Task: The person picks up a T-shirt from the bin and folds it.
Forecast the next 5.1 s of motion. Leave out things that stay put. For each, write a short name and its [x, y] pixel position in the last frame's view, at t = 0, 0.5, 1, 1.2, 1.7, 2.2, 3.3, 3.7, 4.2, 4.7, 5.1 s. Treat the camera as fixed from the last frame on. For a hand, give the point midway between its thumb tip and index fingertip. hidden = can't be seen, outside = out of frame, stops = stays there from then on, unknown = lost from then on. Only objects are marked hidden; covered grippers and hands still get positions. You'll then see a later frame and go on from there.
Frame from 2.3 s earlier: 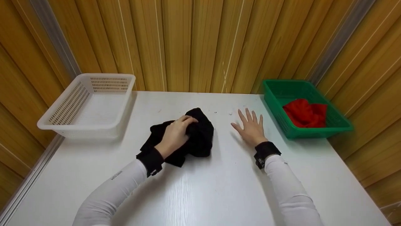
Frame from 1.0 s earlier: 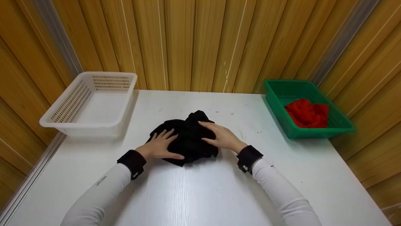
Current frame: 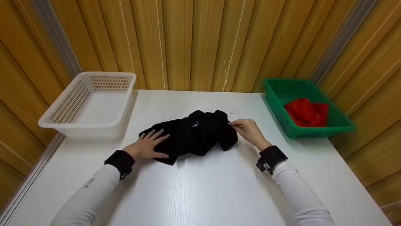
black T-shirt: [191, 135] [196, 138] [195, 140] [194, 141] [195, 141] [198, 138] [200, 142] [198, 142] stops
left hand: [171, 147] [165, 149] [170, 148] [174, 148] [171, 148] [166, 146] [185, 145] [180, 144] [176, 142] [191, 158] [190, 145]
right hand: [234, 127] [256, 139] [230, 134] [220, 139] [224, 142] [234, 144] [230, 132] [236, 135] [241, 140] [228, 138] [226, 143]

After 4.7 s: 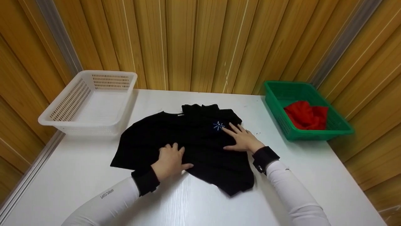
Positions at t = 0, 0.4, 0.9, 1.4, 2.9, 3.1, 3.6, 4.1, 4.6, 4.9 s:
black T-shirt: [194, 144] [196, 141] [195, 140] [194, 137] [205, 138] [204, 138] [205, 136] stops
left hand: [190, 159] [190, 146] [197, 135] [203, 150] [184, 141] [187, 146] [180, 134] [180, 138] [184, 145] [176, 136]
right hand: [227, 139] [226, 145] [219, 153] [222, 140] [231, 143] [229, 142] [239, 142] [241, 144] [232, 148] [234, 146]

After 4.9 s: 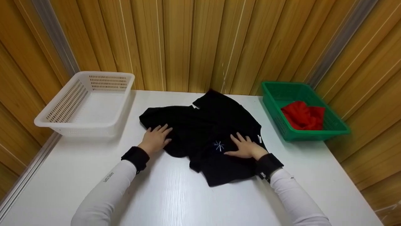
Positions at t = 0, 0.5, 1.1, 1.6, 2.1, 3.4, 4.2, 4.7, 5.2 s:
left hand: [174, 137] [176, 138] [175, 139] [139, 127] unknown

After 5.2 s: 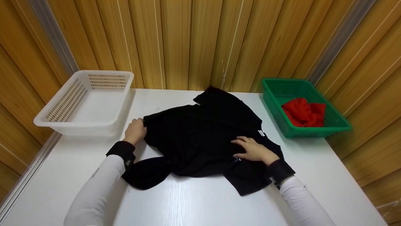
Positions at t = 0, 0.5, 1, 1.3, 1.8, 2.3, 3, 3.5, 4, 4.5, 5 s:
black T-shirt: [206, 142] [207, 143] [214, 144] [214, 145] [213, 144] [208, 143] [206, 143] [206, 142] [206, 140] stops
left hand: [147, 127] [163, 121] [201, 150] [186, 136] [186, 144] [160, 119] [158, 137] [166, 139] [159, 128] [178, 150] [178, 146]

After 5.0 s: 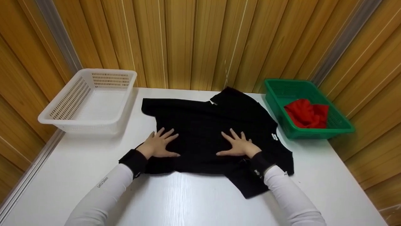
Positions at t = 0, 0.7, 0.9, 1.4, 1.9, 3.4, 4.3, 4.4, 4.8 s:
black T-shirt: [209, 138] [208, 137] [208, 137] [208, 137] [204, 137] [199, 140] [198, 129] stops
left hand: [181, 145] [173, 151] [174, 162] [163, 159] [149, 160] [147, 150] [167, 135] [167, 134] unknown

